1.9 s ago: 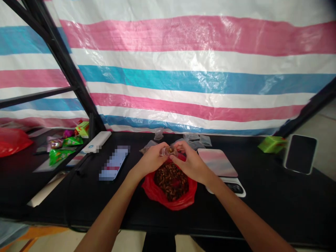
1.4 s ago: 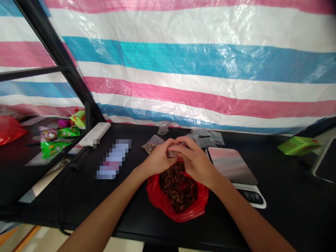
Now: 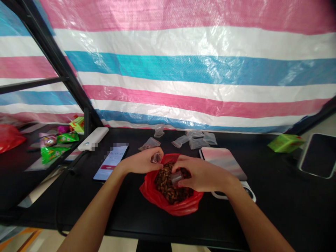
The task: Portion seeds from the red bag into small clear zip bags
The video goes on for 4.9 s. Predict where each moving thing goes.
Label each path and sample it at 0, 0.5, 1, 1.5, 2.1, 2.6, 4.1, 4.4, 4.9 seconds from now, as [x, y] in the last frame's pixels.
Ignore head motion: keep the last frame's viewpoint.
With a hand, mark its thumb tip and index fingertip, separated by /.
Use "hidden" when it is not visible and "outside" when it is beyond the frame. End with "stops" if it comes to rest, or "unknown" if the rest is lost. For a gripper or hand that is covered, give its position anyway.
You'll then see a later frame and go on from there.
small clear plastic scoop cup: [177, 177] [182, 184] [181, 182] [172, 175] [168, 170] [168, 163] [168, 155] [167, 155] [164, 156]
small clear zip bag: [156, 159] [158, 174] [145, 168] [150, 163] [146, 163] [145, 159] [162, 155] stops
left hand: [162, 166]/[162, 162] [156, 183]/[167, 179] [158, 170]/[157, 168] [161, 163]/[163, 161] [159, 164]/[162, 161] [159, 158]/[161, 157] [168, 158]/[172, 154] [170, 159]/[172, 152] [166, 161]/[170, 152]
right hand: [179, 182]/[172, 175] [180, 156]/[175, 155] [183, 190]/[177, 181] [169, 183]/[169, 174] [165, 176]/[165, 168] [166, 170]/[165, 161] [170, 161]/[165, 153] [174, 160]/[162, 150] [169, 162]/[162, 152]

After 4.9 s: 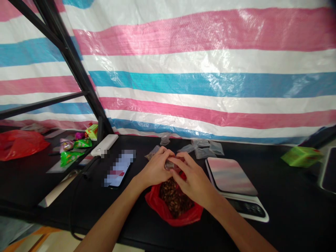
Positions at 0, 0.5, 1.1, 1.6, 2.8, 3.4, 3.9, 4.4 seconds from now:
small clear plastic scoop cup: [170, 165] [174, 167] [175, 163] [179, 162] [175, 176] [175, 180] [178, 160] [176, 158]
small clear zip bag: [166, 165] [169, 168] [169, 164] [164, 158] [161, 156] [163, 157] [170, 162] [168, 160]
left hand: [172, 169]/[176, 161] [173, 171]/[177, 161] [181, 167]/[180, 160] [174, 161]/[169, 159] [167, 163]/[166, 161] [167, 162]/[168, 157] [177, 166]/[176, 165] [179, 165]/[178, 161]
right hand: [175, 171]/[167, 161] [179, 170]/[166, 163] [180, 164]/[170, 158] [185, 162]/[180, 157] [186, 185]/[170, 179] [182, 185]/[172, 178] [181, 167]/[177, 156] [179, 165]/[174, 155]

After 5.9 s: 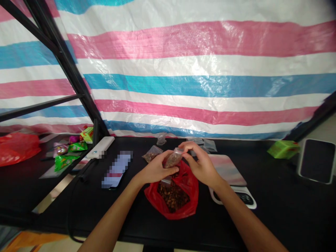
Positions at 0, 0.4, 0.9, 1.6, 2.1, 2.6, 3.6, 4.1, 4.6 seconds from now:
small clear zip bag: [173, 159] [222, 171] [222, 171] [222, 171] [219, 167] [173, 146] [172, 157] [172, 160] [172, 159]
left hand: [179, 170]/[180, 155] [171, 157]/[173, 151] [166, 153]/[169, 153] [167, 153]/[168, 155] [164, 151]/[165, 153] [168, 148]/[168, 145] [170, 152]/[170, 152] stops
right hand: [185, 152]/[186, 154] [220, 156]/[221, 157] [263, 154]/[255, 152] [251, 156]/[245, 156] [215, 164]/[223, 155] [173, 153]/[175, 136] [177, 151]/[176, 153] [176, 152]/[174, 155] [175, 153]/[173, 154]

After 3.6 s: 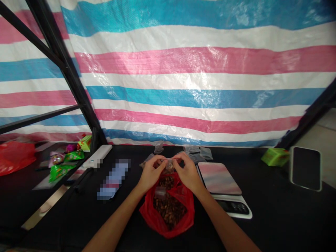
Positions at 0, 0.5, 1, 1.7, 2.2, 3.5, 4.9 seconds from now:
small clear plastic scoop cup: [161, 191] [161, 191] [161, 191] [161, 191] [161, 191] [161, 191] [174, 185]
small clear zip bag: [169, 165] [169, 168] [168, 168] [156, 159] [158, 159] hidden [157, 163]
small clear zip bag: [181, 153] [181, 153] [181, 153] [177, 158] [176, 158] [169, 164] [158, 219]
left hand: [167, 161]/[167, 161] [168, 162]/[168, 161] [167, 161]/[167, 163] [152, 158]/[149, 149] [158, 154]/[161, 148] [171, 172]/[173, 155] [154, 234]/[167, 221]
right hand: [174, 159]/[172, 162] [172, 161]/[171, 163] [171, 161]/[170, 162] [176, 158]/[175, 150] [176, 158]/[173, 151] [174, 161]/[174, 151] [183, 190]/[168, 184]

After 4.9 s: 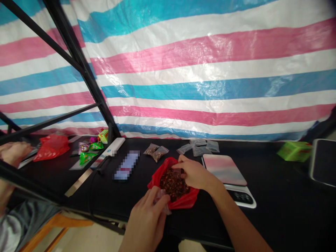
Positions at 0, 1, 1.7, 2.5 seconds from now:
small clear plastic scoop cup: [177, 172] [172, 182] [167, 184] [172, 153]
small clear zip bag: [162, 199] [165, 212] [157, 212] [157, 146]
left hand: [157, 209]/[170, 200] [169, 208]/[164, 200] [168, 201]/[158, 198] [163, 146]/[163, 138]
right hand: [185, 177]/[172, 171] [175, 192]/[167, 184] [166, 193]/[162, 184] [173, 156]/[173, 151]

